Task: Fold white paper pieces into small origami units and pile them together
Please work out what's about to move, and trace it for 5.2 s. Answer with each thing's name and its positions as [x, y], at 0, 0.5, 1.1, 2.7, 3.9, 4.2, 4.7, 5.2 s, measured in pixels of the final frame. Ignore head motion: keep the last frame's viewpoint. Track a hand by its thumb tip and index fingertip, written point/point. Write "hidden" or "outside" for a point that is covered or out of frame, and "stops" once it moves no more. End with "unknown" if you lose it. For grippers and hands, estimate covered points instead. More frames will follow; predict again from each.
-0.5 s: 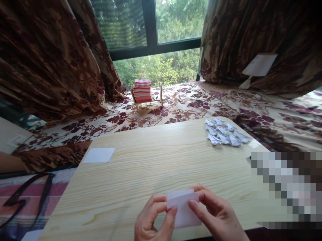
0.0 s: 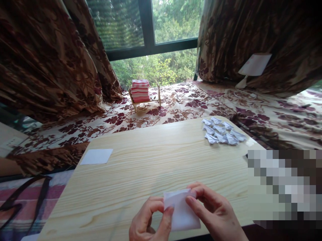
white paper piece: [181, 211] [181, 213] [181, 216] [181, 216] [183, 219] [182, 213] [183, 216] [182, 213]
right hand: [189, 197]/[191, 204] [188, 199]/[193, 208] [190, 199]/[193, 209] [190, 198]/[192, 206] [192, 198]/[190, 188] stops

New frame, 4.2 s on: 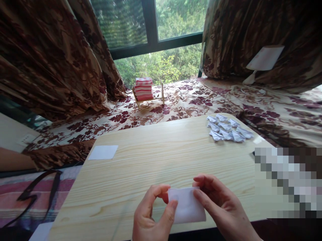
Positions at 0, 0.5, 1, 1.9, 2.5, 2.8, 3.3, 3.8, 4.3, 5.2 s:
white paper piece: [186, 206] [187, 208] [186, 205] [185, 207] [186, 207] [186, 208] [185, 209] [182, 207] [191, 178] [169, 182]
left hand: [172, 200]/[171, 193] [173, 200]/[170, 191] [173, 199]/[168, 199] [171, 197]/[168, 202] [170, 197]/[169, 203] [169, 198]/[169, 203] [167, 199]/[168, 201] [180, 200]/[184, 202] [172, 205]/[176, 216] [167, 191]/[174, 195]
right hand: [197, 189]/[194, 181] [196, 189]/[195, 182] [195, 190]/[194, 183] [195, 190]/[195, 183] [196, 191]/[194, 184] [195, 191]/[194, 183] [193, 192]/[188, 181] [176, 193]/[177, 204] [186, 169]/[188, 181] [178, 174]/[176, 181]

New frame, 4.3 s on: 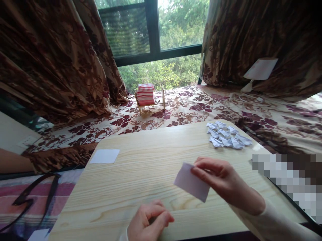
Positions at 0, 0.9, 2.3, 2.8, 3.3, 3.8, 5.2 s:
white paper piece: [192, 182] [171, 185] [174, 185] [177, 189] [190, 188] [184, 185] [175, 192]
left hand: [173, 208]/[178, 220] [169, 194]/[175, 199] [165, 197]/[169, 208] [171, 180]/[175, 190] [138, 169]/[144, 184] [176, 194]/[179, 209] [167, 201]/[170, 217]
right hand: [187, 173]/[189, 185] [180, 178]/[177, 185] [183, 184]/[183, 196] [178, 192]/[179, 205] [193, 190]/[191, 204] [182, 195]/[185, 206] [193, 184]/[187, 188]

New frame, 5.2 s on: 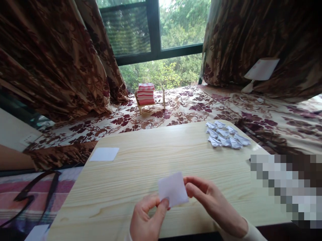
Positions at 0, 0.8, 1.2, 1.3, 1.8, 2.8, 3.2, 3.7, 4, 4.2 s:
white paper piece: [173, 189] [181, 201] [185, 207] [185, 207] [186, 206] [188, 207] [188, 205] stops
left hand: [165, 198]/[167, 213] [170, 208]/[178, 213] [176, 218]/[184, 219] [176, 217]/[184, 219] [176, 209]/[181, 218] [181, 208]/[182, 214] [180, 204]/[182, 214] [178, 204]/[180, 214] [181, 209]/[181, 215] [179, 208]/[181, 214]
right hand: [190, 182]/[184, 186] [193, 203]/[186, 206] [200, 217]/[192, 215] [200, 217]/[192, 215] [199, 208]/[193, 212] [199, 205]/[201, 218] [200, 203]/[200, 215] [201, 204]/[201, 216] [201, 202]/[200, 215] [200, 200]/[200, 213]

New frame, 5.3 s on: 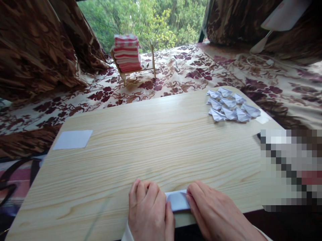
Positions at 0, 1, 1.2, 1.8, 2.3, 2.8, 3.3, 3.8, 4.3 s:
white paper piece: [178, 201] [176, 203] [178, 204] [179, 221] [180, 232] [181, 233] [180, 233] [179, 231] [176, 232]
left hand: [166, 200]/[167, 209] [166, 203]/[166, 203] [168, 209]/[166, 207] [164, 221]/[167, 219] [160, 231]/[163, 235] [161, 228]/outside [160, 227]/outside [157, 227]/outside [166, 232]/outside
right hand: [191, 193]/[191, 207] [191, 194]/[192, 204] [189, 196]/[187, 196] [189, 209]/[193, 218] [190, 216]/[195, 226] [191, 223]/[188, 229] [192, 222]/[181, 228] [191, 225]/[182, 236] [188, 228]/outside

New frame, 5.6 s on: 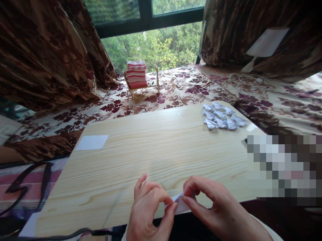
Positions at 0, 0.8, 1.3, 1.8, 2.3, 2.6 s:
white paper piece: [181, 204] [179, 203] [180, 203] [180, 209] [181, 232] [151, 188]
left hand: [166, 201]/[171, 209] [166, 201]/[170, 209] [166, 202]/[171, 211] [168, 202]/[173, 208] [166, 221]/[166, 240] [142, 196]/[144, 211]
right hand: [188, 197]/[187, 202] [187, 197]/[180, 201] [185, 196]/[179, 193] [185, 199]/[183, 210] [188, 216]/[190, 232] [192, 179]/[195, 186]

